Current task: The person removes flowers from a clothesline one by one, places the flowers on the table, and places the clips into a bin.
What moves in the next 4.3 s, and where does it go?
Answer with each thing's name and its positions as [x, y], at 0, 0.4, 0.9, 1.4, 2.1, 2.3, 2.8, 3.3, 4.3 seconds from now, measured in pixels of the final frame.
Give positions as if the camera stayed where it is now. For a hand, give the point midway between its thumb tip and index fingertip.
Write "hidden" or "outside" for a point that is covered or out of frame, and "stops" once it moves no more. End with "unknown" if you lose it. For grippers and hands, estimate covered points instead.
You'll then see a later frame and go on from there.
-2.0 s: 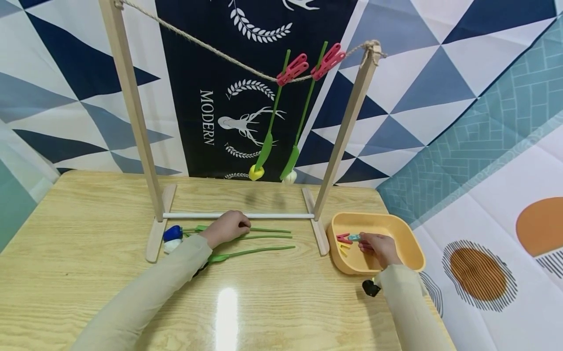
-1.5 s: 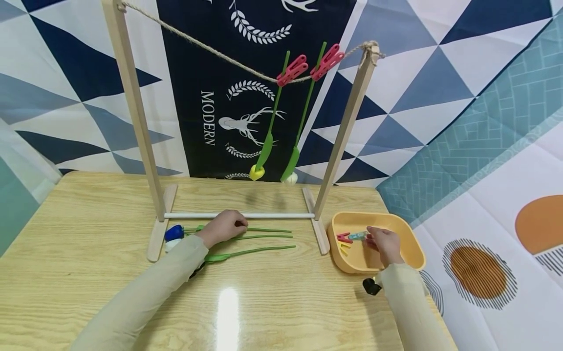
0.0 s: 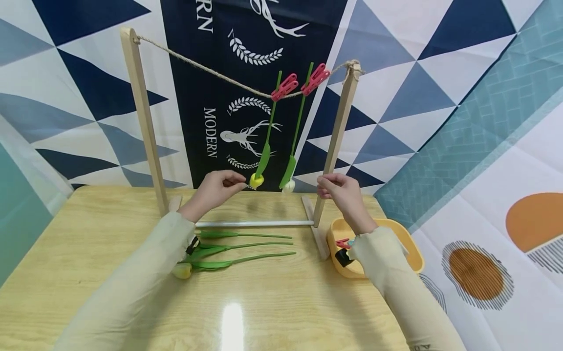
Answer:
bright yellow tulip: [268, 137] [268, 137] [268, 137] [271, 137] [269, 138] [269, 138] [269, 140] [263, 141] [247, 153]
left hand: [255, 183] [262, 154] [271, 133] [284, 124] [282, 128] [283, 129] [283, 131] [278, 130] [263, 145]
right hand: [327, 178] [317, 144] [304, 98] [302, 84] [298, 83] [296, 84] [294, 83] [297, 85] [304, 80]

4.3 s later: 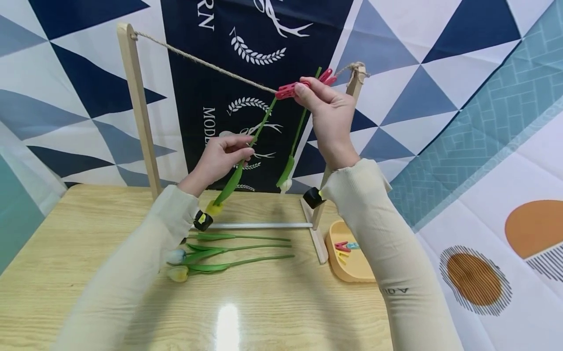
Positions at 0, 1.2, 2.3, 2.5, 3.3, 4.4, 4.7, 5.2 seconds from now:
bright yellow tulip: [247, 154] [238, 215] [241, 260] [242, 263] [242, 272] stops
red clothespin: [289, 91] [331, 174] [346, 229] [350, 234] [353, 245] [353, 248] stops
left hand: [263, 146] [257, 208] [263, 256] [264, 261] [266, 272] [266, 274] stops
right hand: [308, 81] [346, 166] [361, 223] [364, 227] [367, 238] [368, 243] [366, 246] [364, 247]

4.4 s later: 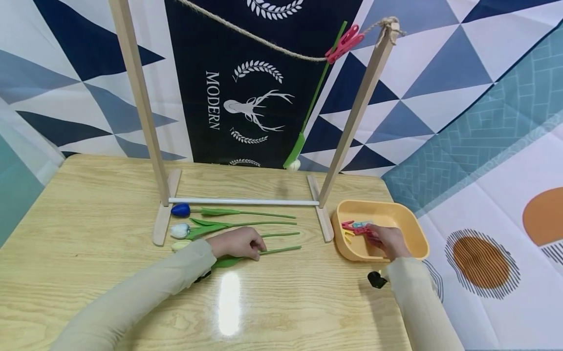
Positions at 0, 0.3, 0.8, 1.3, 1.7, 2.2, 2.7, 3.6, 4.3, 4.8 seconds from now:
left hand: [272, 256] [272, 255] [270, 257] [269, 257] [269, 259] [268, 255] [278, 228] [295, 139] [316, 103] [328, 107]
right hand: [378, 227] [376, 229] [373, 231] [375, 231] [377, 225] [371, 215] [359, 199] [353, 123] [369, 50] [372, 42]

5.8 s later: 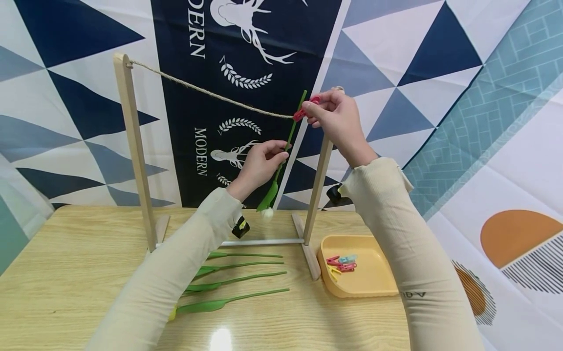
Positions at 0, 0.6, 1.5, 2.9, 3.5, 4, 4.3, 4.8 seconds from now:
white tulip: [283, 158] [272, 164] [257, 188] [249, 282] [239, 314] [237, 320] stops
red clothespin: [306, 108] [307, 109] [319, 103] [338, 223] [346, 239] [363, 250] [362, 253] [360, 256]
left hand: [298, 150] [291, 153] [278, 178] [270, 283] [261, 313] [259, 322] stops
right hand: [315, 103] [319, 103] [337, 97] [352, 219] [360, 237] [373, 249] [371, 253] [370, 257]

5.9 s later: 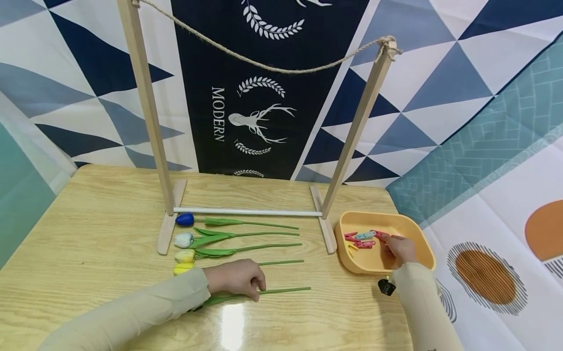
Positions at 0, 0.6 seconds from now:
right hand: [394, 239] [399, 225]

